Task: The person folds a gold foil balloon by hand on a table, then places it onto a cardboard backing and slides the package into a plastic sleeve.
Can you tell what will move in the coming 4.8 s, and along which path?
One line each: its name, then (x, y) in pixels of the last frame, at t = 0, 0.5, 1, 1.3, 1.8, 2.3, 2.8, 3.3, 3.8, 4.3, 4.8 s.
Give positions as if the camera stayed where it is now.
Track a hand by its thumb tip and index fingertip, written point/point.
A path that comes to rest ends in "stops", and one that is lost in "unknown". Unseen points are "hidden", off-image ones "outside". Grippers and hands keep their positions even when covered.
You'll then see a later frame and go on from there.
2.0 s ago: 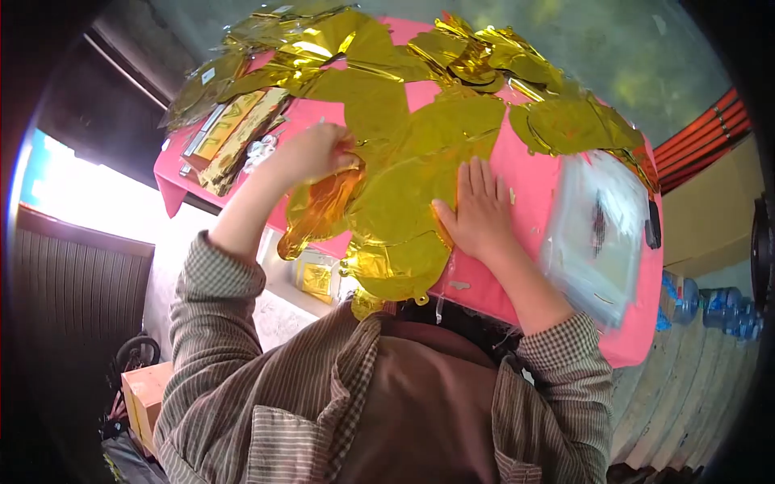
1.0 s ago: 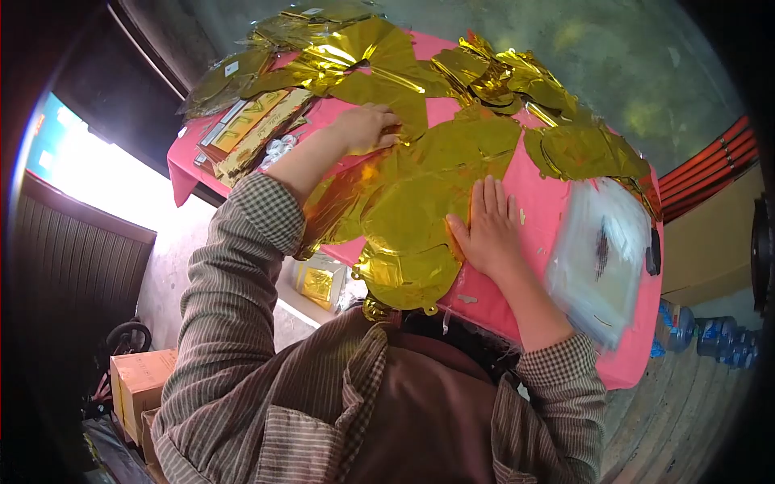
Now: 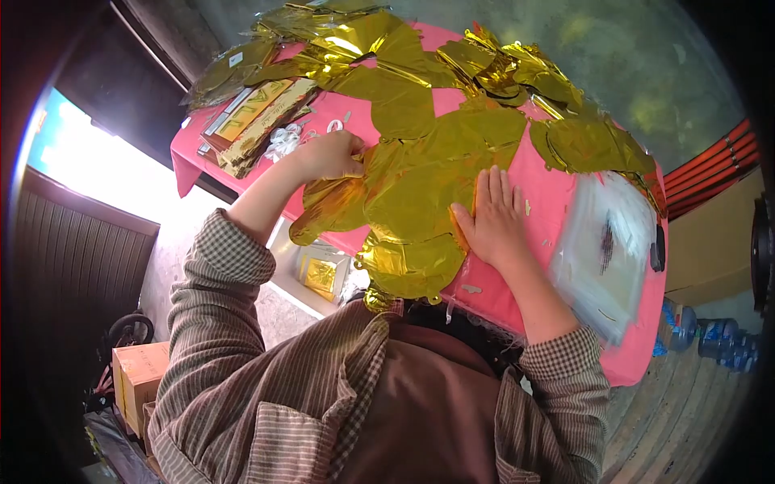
gold foil balloon: (418, 196) (424, 200) (428, 202) (442, 199) (432, 203) (446, 204) stops
left hand: (361, 170)/(356, 159) (362, 178)/(370, 139) (376, 185)/(389, 141) (415, 218)/(440, 179) (399, 196)/(407, 153) (446, 202)/(441, 165) (459, 256)/(456, 202) (460, 261)/(451, 208) (440, 194)/(449, 160) (452, 168)/(453, 132) (459, 152)/(462, 120)

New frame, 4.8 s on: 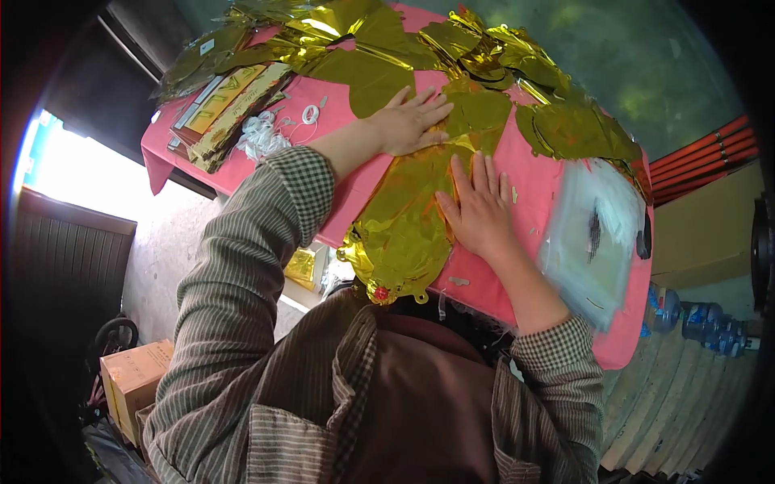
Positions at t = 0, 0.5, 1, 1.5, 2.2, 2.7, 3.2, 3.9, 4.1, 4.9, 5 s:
left hand: (443, 137)/(446, 103) (420, 163)/(434, 137) (460, 162)/(472, 142) (423, 140)/(432, 120) (432, 139)/(446, 105) (378, 214)/(403, 181) (333, 247)/(380, 208) (395, 170)/(409, 162) (396, 173)/(414, 168) (390, 180)/(408, 174) (391, 178)/(407, 173)

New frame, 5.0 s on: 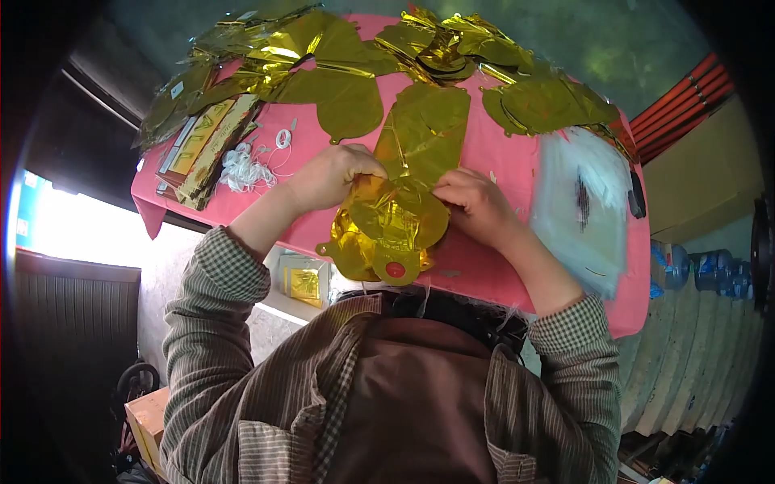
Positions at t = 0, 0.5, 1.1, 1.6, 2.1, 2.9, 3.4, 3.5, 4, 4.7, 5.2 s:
gold foil balloon: (404, 181) (421, 137) (423, 136) (426, 136) (429, 137) (429, 137) (429, 137) (429, 138) (421, 137) stops
left hand: (366, 186)/(381, 177) (389, 159)/(369, 154) (388, 160)/(374, 152) (398, 139)/(395, 114) (408, 164)/(418, 136) unknown
right hand: (448, 207)/(432, 191) (454, 168)/(454, 167) (453, 165)/(457, 176) (453, 164)/(456, 174) (453, 167)/(456, 175) (485, 211)/(488, 204) (425, 191)/(428, 153) unknown

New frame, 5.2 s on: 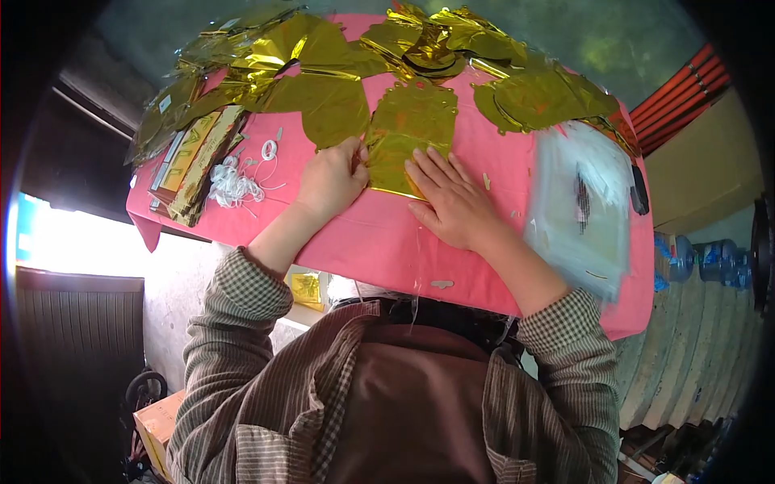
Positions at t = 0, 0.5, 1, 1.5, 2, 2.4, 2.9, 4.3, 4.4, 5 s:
gold foil balloon: (411, 139) (408, 139) (411, 140) (409, 140) (406, 140) (412, 141) (413, 140) (389, 162) (387, 165) (385, 194)
left hand: (359, 167)/(359, 158) (356, 164)/(352, 159) (388, 188)/(390, 148) (350, 201)/(351, 153) (363, 170)/(360, 152) (403, 154)/(410, 137) (403, 156)/(411, 136) (356, 145)/(346, 149) (351, 149)/(343, 152) (344, 167)/(350, 157)

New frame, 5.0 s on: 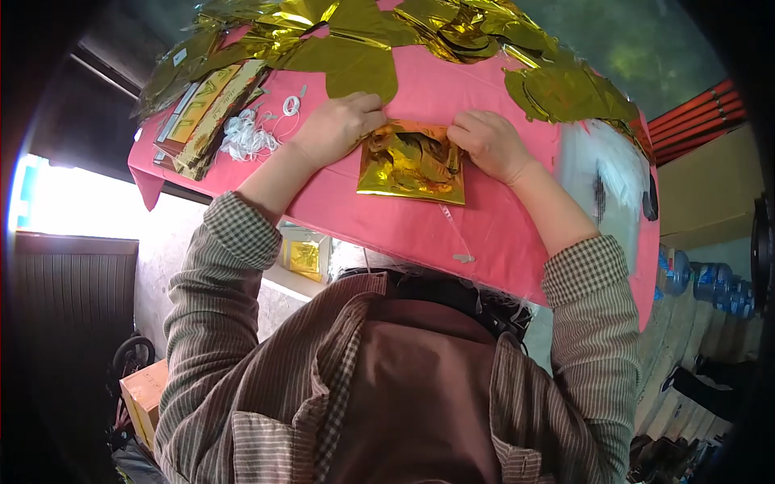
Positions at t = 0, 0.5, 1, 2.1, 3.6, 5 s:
left hand: (372, 129)/(380, 120) (370, 148)/(383, 136) (383, 165)/(377, 141) (381, 166)/(371, 146) (362, 126)/(358, 120) (359, 134)/(370, 124)
right hand: (461, 139)/(462, 137) (460, 146)/(460, 143) (473, 151)/(459, 138) (446, 141)/(442, 120) (405, 170)/(416, 124) (405, 171)/(403, 133)

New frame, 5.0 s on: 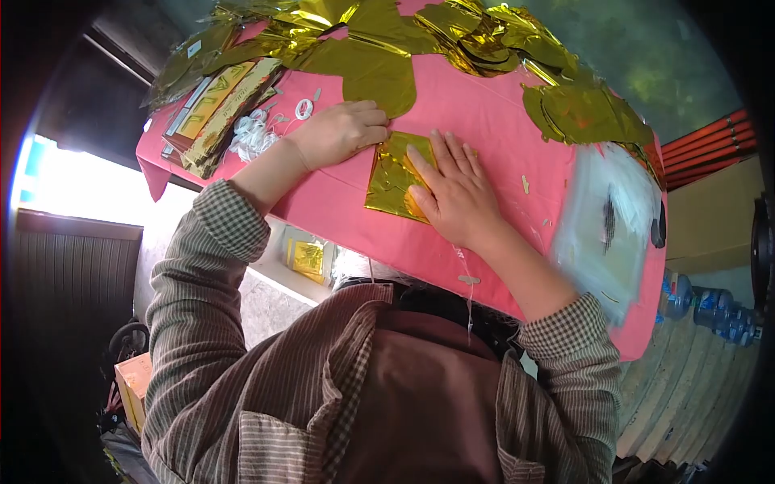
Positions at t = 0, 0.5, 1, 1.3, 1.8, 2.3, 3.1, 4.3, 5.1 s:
gold foil balloon: (412, 177) (410, 177) (410, 176) (412, 177) (413, 179) (417, 178) (439, 175) (486, 153) (465, 154)
left hand: (372, 143)/(384, 134) (368, 128)/(383, 125) (376, 187)/(399, 148) (372, 158)/(387, 138) (392, 144)/(389, 132) (381, 143)/(370, 138) (396, 140)/(393, 136) (444, 188)/(466, 173) (273, 75)/(266, 61)

